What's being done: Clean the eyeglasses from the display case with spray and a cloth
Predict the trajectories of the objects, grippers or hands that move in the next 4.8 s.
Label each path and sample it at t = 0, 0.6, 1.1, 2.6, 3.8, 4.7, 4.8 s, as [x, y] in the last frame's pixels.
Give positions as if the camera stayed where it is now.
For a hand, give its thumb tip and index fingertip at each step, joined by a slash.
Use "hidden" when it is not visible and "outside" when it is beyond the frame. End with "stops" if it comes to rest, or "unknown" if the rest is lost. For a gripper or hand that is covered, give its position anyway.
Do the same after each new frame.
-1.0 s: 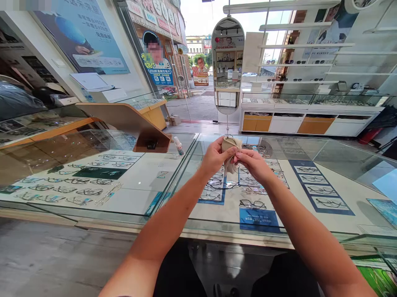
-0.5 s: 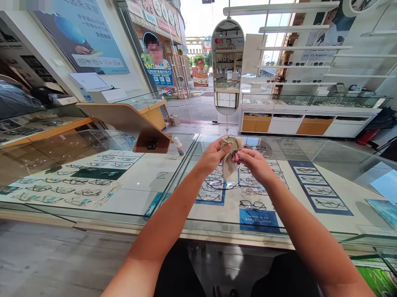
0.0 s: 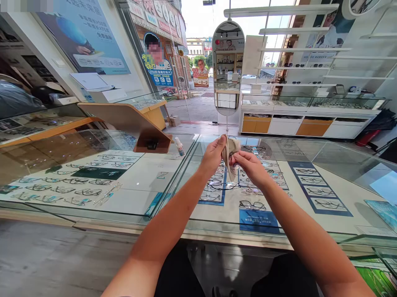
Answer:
thin metal-framed eyeglasses: [233, 151] [245, 150] [244, 153] stops
beige cleaning cloth: [230, 154] [239, 165] [240, 165] [238, 167] stops
left hand: [225, 135]/[230, 147] [240, 147]/[245, 155] [247, 158]/[247, 158] [244, 149]/[245, 153] [241, 147]/[244, 153] [242, 147]/[246, 154] [243, 150]/[246, 155]
right hand: [233, 155]/[232, 164] [250, 142]/[245, 149] [247, 143]/[244, 150] [242, 147]/[233, 149] [243, 146]/[237, 146] [244, 146]/[240, 147] [245, 145]/[241, 147]

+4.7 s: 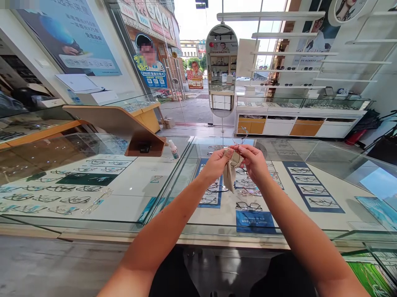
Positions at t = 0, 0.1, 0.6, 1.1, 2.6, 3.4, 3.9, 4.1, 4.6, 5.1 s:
thin metal-framed eyeglasses: [238, 154] [238, 155] [237, 155] [248, 143] [235, 147] [240, 94] [240, 95] [242, 97] [242, 104] [243, 103]
beige cleaning cloth: [230, 170] [230, 171] [230, 172] [203, 158] [186, 168] hidden hidden hidden hidden hidden
left hand: [236, 149]/[240, 155] [237, 151]/[241, 156] [236, 148]/[239, 152] [205, 130]/[205, 142] [241, 152]/[232, 131] [231, 104]/[213, 86] [230, 104]/[218, 86] [232, 105]/[220, 87] [236, 108]/[226, 88] [238, 109]/[228, 88]
right hand: [238, 147]/[234, 149] [239, 147]/[235, 149] [236, 148]/[235, 151] [251, 141]/[249, 145] [248, 144]/[248, 151] [255, 107]/[262, 85] [259, 107]/[264, 90] [259, 107]/[263, 91] [259, 113]/[261, 99] [260, 114]/[261, 101]

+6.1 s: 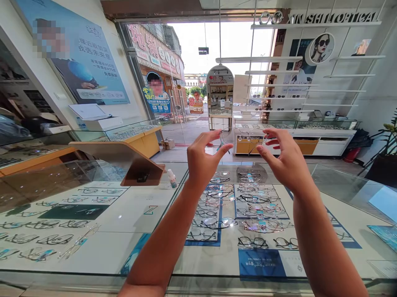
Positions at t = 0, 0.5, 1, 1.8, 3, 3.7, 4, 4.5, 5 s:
left hand: [233, 146]/[223, 132] [231, 145]/[223, 132] [231, 146]/[222, 132] [236, 148]/[223, 136] [232, 147]/[221, 135] [231, 145]/[218, 131] [228, 144]/[215, 127] [228, 146]/[216, 129] [233, 146]/[218, 130]
right hand: [259, 147]/[261, 133] [257, 147]/[260, 133] [255, 147]/[259, 133] [258, 148]/[260, 133] [256, 147]/[258, 132] [270, 134]/[263, 131] [268, 135]/[264, 132] [265, 138]/[259, 133] [264, 136]/[254, 134]

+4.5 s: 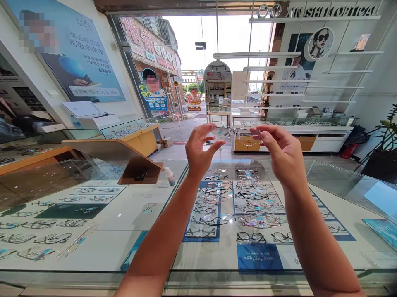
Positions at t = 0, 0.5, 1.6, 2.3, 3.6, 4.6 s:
thin metal-framed eyeglasses: [236, 134] [231, 135] [239, 144] [240, 142] [243, 180] [238, 184]
left hand: [225, 143]/[212, 126] [230, 143]/[214, 126] [240, 154]/[230, 130] [242, 147]/[241, 151] [220, 203]/[220, 204] [221, 197]/[220, 196]
right hand: [262, 134]/[255, 130] [260, 133]/[251, 130] [246, 147]/[244, 152] [242, 144]/[240, 147] [256, 169]/[261, 179] [249, 174]/[253, 183]

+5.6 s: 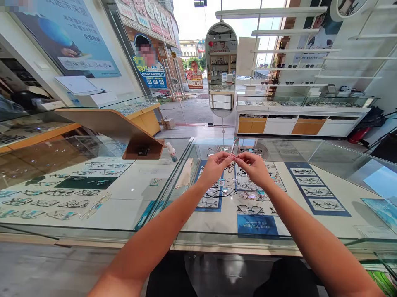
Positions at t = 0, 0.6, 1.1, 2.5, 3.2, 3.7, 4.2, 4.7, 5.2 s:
thin metal-framed eyeglasses: [235, 153] [227, 149] [215, 142] [227, 152] [236, 154] [245, 148] [245, 147] [239, 155] [232, 162]
small spray bottle: [172, 152] [172, 152] [172, 152] [172, 152] [172, 152] [168, 148] [187, 152] [212, 158] [219, 160]
left hand: [235, 156]/[234, 159] [228, 150]/[227, 152] [217, 144]/[216, 147] [229, 153]/[229, 156] [234, 159]/[235, 159] [173, 140]/[164, 138] unknown
right hand: [234, 159]/[235, 163] [240, 158]/[242, 162] [237, 157]/[239, 163] [242, 156]/[246, 139] [230, 165]/[228, 158] [242, 158]/[237, 154] [245, 155]/[239, 157] [241, 157]/[234, 163] [233, 162]/[226, 170]

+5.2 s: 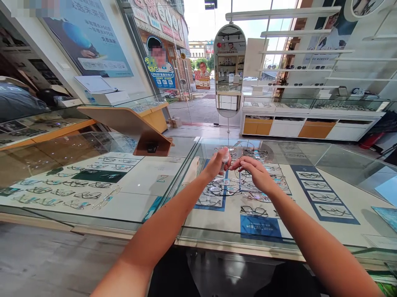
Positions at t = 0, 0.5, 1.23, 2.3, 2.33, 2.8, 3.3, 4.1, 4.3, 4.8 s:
thin metal-framed eyeglasses: [239, 162] [241, 155] [242, 153] [242, 152] [242, 153] [242, 152] [241, 152] [242, 155] [244, 150] [249, 149]
beige cleaning cloth: [191, 171] [191, 171] [191, 171] [191, 173] [191, 174] [192, 169] [210, 144] [232, 164] [238, 171] [247, 172]
small spray bottle: [226, 159] [229, 161] [191, 143] [176, 149] stops
left hand: [227, 146]/[228, 165] [233, 151]/[230, 169] [196, 142]/[194, 142] [203, 160]/[196, 154] [203, 163]/[196, 157] [196, 155]/[192, 156] [204, 138]/[204, 139] [231, 148]/[225, 153] [238, 154]/[230, 158] [241, 154]/[240, 160]
right hand: [240, 162]/[233, 170] [247, 155]/[239, 159] [249, 152]/[242, 156] [249, 153]/[242, 157] [248, 153]/[242, 157] [248, 153]/[242, 157] [248, 154]/[241, 157] [246, 155]/[239, 159] [251, 152]/[244, 155] [252, 150]/[244, 153]

